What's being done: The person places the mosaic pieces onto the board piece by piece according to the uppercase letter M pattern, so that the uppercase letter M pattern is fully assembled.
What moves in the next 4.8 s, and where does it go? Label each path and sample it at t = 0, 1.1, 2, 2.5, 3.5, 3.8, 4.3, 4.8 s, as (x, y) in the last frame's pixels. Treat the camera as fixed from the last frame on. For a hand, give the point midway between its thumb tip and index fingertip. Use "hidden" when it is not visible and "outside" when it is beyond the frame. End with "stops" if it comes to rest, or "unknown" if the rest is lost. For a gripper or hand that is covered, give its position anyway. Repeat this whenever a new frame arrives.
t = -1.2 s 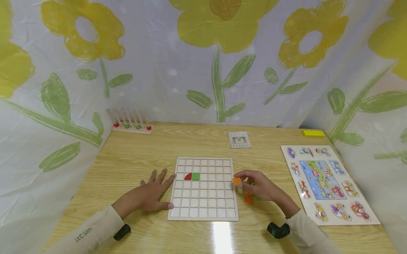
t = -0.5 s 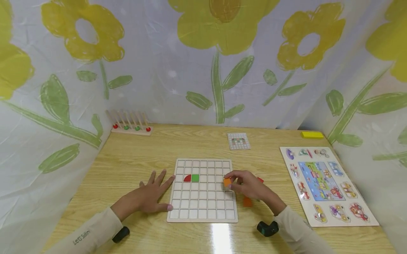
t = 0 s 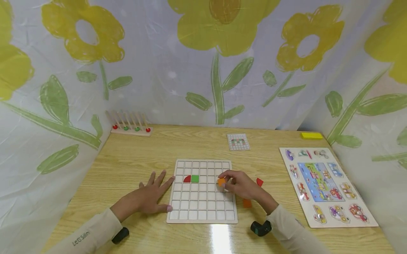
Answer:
orange square tile: (221, 182) (209, 179) (203, 178) stops
right hand: (216, 182) (204, 178) (199, 178) (198, 178) (198, 178) (200, 176) (215, 173) (235, 179)

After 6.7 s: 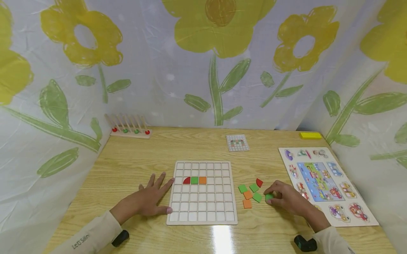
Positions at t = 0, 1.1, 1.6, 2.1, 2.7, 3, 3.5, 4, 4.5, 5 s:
green square tile: (269, 198) (266, 190) (257, 186) (248, 184) (241, 184) (240, 182) (237, 182) (232, 182) (227, 182) (223, 181)
right hand: (259, 196) (254, 189) (247, 184) (240, 183) (233, 183) (232, 181) (230, 180) (225, 181) (220, 181) (217, 180)

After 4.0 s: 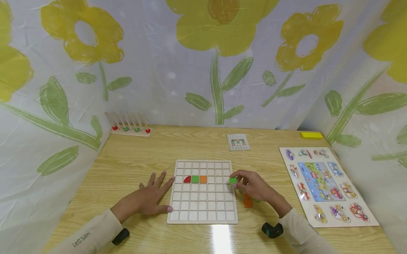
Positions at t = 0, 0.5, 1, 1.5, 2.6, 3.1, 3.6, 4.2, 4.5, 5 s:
green square tile: (233, 181) (227, 181) (223, 180) (217, 179) (211, 179) stops
right hand: (226, 181) (221, 181) (217, 179) (212, 178) (206, 178) (206, 178) (205, 179) (210, 174) (220, 172) (238, 172)

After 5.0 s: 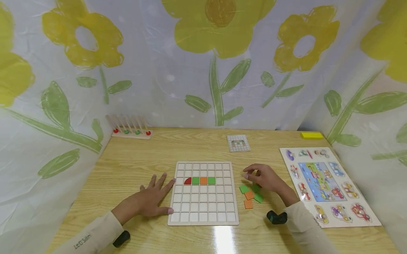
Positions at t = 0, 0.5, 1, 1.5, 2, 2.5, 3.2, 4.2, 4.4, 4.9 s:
right hand: (238, 173) (250, 176) (253, 180) (253, 181) (252, 181) (253, 179) (251, 179) (246, 181) (245, 181) (243, 180)

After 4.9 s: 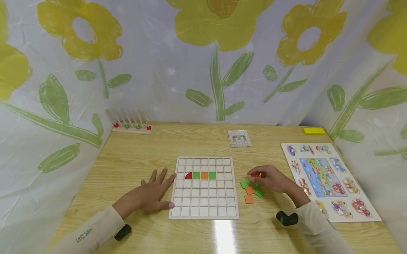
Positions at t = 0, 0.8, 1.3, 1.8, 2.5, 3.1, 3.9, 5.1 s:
red quarter-circle tile: (255, 175) (252, 175) (248, 175) (241, 177) (230, 175) (224, 174) (220, 175) (220, 176)
right hand: (244, 176) (241, 176) (238, 176) (233, 176) (223, 175) (217, 173) (216, 175) (217, 177)

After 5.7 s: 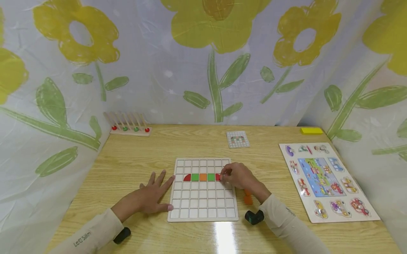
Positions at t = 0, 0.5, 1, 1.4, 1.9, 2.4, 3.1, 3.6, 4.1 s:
right hand: (217, 176) (227, 169) (242, 173) (247, 179) (248, 183) (248, 182) (246, 181) (246, 182) (244, 178)

